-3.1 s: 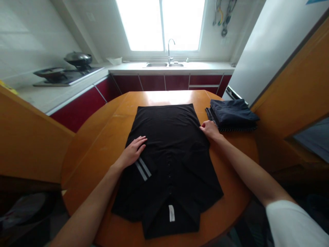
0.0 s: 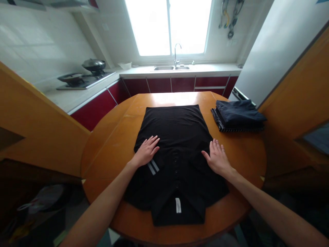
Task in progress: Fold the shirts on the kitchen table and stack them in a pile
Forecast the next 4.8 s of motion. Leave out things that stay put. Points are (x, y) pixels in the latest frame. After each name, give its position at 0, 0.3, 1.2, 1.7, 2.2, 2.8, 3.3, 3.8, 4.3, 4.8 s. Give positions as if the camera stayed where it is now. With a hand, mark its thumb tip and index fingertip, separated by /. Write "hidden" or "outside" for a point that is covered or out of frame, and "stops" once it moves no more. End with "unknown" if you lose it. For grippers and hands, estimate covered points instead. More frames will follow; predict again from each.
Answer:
black polo shirt with striped cuff: (175, 155) (176, 155) (176, 157) (175, 150) (176, 145) stops
left hand: (159, 147)/(161, 139) (159, 146)/(161, 139) (160, 237)/(170, 199) (158, 190)/(162, 183) (162, 165)/(165, 163) (162, 164)/(163, 160) (177, 187)/(182, 168) (142, 182)/(143, 174) (138, 171)/(136, 176) (130, 185)/(131, 173)
right hand: (203, 149)/(210, 139) (192, 158)/(190, 145) (203, 225)/(186, 198) (197, 187)/(193, 183) (193, 163)/(191, 161) (194, 162)/(191, 155) (183, 178)/(177, 162) (213, 175)/(209, 166) (217, 167)/(216, 167) (222, 172)/(220, 164)

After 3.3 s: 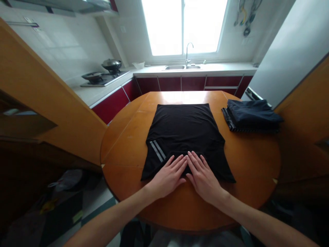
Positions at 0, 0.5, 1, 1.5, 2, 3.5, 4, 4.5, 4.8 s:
left hand: (185, 178)/(190, 162) (153, 171)/(153, 164) (149, 161)/(147, 166) (142, 172)/(143, 162) (141, 168)/(145, 158) (152, 176)/(152, 159) (151, 180)/(159, 167) (146, 173)/(157, 167) (146, 178)/(156, 174)
right hand: (191, 171)/(186, 156) (221, 172)/(217, 163) (225, 164)/(224, 165) (230, 170)/(228, 161) (235, 163)/(232, 159) (214, 173)/(214, 154) (223, 184)/(214, 166) (229, 172)/(217, 167) (232, 177)/(223, 173)

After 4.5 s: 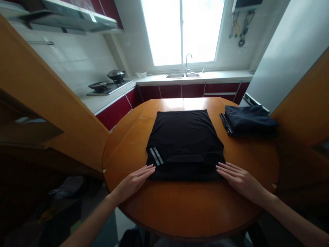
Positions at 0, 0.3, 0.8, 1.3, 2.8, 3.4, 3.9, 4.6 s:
left hand: (145, 177)/(157, 171) (146, 182)/(155, 179) (146, 165)/(146, 167) (159, 143)/(157, 145) (157, 152)/(154, 142) (154, 140)/(152, 142) (158, 139)/(157, 136) (162, 148)/(162, 140)
right hand: (228, 176)/(215, 171) (230, 182)/(221, 178) (232, 161)/(230, 161) (212, 140)/(213, 140) (215, 145)/(215, 137) (212, 137)/(212, 138) (211, 135)/(210, 134) (212, 145)/(211, 139)

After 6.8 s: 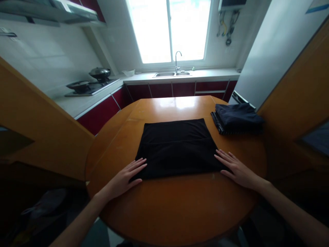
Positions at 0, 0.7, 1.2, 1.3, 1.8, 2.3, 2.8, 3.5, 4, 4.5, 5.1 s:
black polo shirt with striped cuff: (178, 149) (179, 151) (181, 158) (181, 155) (179, 152) (179, 150) (178, 151) (181, 151) (179, 151) (178, 151) (172, 117)
left hand: (141, 178)/(148, 164) (133, 177)/(144, 172) (132, 162)/(131, 161) (136, 150)/(135, 150) (145, 142)/(143, 144) (163, 145)/(164, 136) (159, 148)/(158, 140) (181, 149)/(181, 140) (161, 143)/(161, 137) (147, 147)/(143, 145) (136, 123)/(136, 121)
right hand: (220, 169)/(214, 155) (227, 169)/(218, 165) (229, 145)/(228, 143) (221, 136)/(221, 136) (208, 133)/(208, 133) (191, 139)/(190, 131) (193, 144)/(193, 135) (183, 149)/(181, 141) (194, 139)/(193, 134) (203, 137)/(204, 134) (206, 112)/(207, 111)

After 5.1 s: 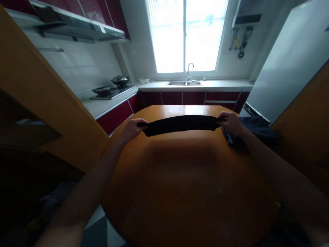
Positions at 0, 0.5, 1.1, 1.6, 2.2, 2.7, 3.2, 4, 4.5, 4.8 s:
black polo shirt with striped cuff: (181, 124) (181, 156) (185, 156) (183, 158) (184, 157) (184, 157) (186, 156) (164, 159) stops
left hand: (148, 128)/(148, 126) (137, 172)/(144, 173) (186, 153)/(186, 144) (159, 155)/(156, 146) (165, 148)/(163, 142) (187, 153)/(187, 145) (187, 155)/(186, 144) (146, 142)/(153, 141) (152, 151)/(152, 143) (151, 152)/(150, 144)
right hand: (216, 122)/(216, 122) (232, 169)/(222, 166) (187, 151)/(187, 143) (199, 151)/(201, 143) (212, 148)/(215, 141) (215, 151)/(219, 148) (217, 146)/(218, 146) (147, 151)/(148, 150) (169, 141)/(167, 138) (173, 141)/(173, 143)

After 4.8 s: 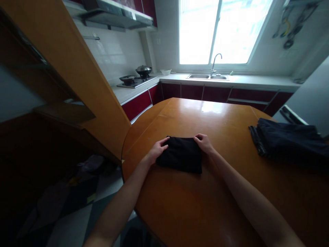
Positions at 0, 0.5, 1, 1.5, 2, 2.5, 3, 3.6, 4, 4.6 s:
black polo shirt with striped cuff: (180, 154) (181, 155) (182, 154) (185, 155) (183, 154) (182, 155) (183, 153) (181, 152) (181, 153) (221, 161)
left hand: (171, 145)/(170, 137) (174, 150)/(173, 137) (175, 141)/(176, 134) (182, 148)/(183, 140) (182, 147)/(183, 139) (182, 147)/(184, 140) (181, 157)/(181, 146) (170, 144)/(167, 141) (174, 146)/(173, 146) (210, 152)/(206, 135)
right hand: (194, 138)/(193, 139) (194, 137)/(195, 141) (193, 138)/(194, 140) (200, 143)/(199, 139) (199, 167)/(187, 155) (194, 161)/(187, 151) (197, 141)/(200, 136) (196, 151)/(201, 154) (193, 152)/(198, 155) (239, 161)/(241, 157)

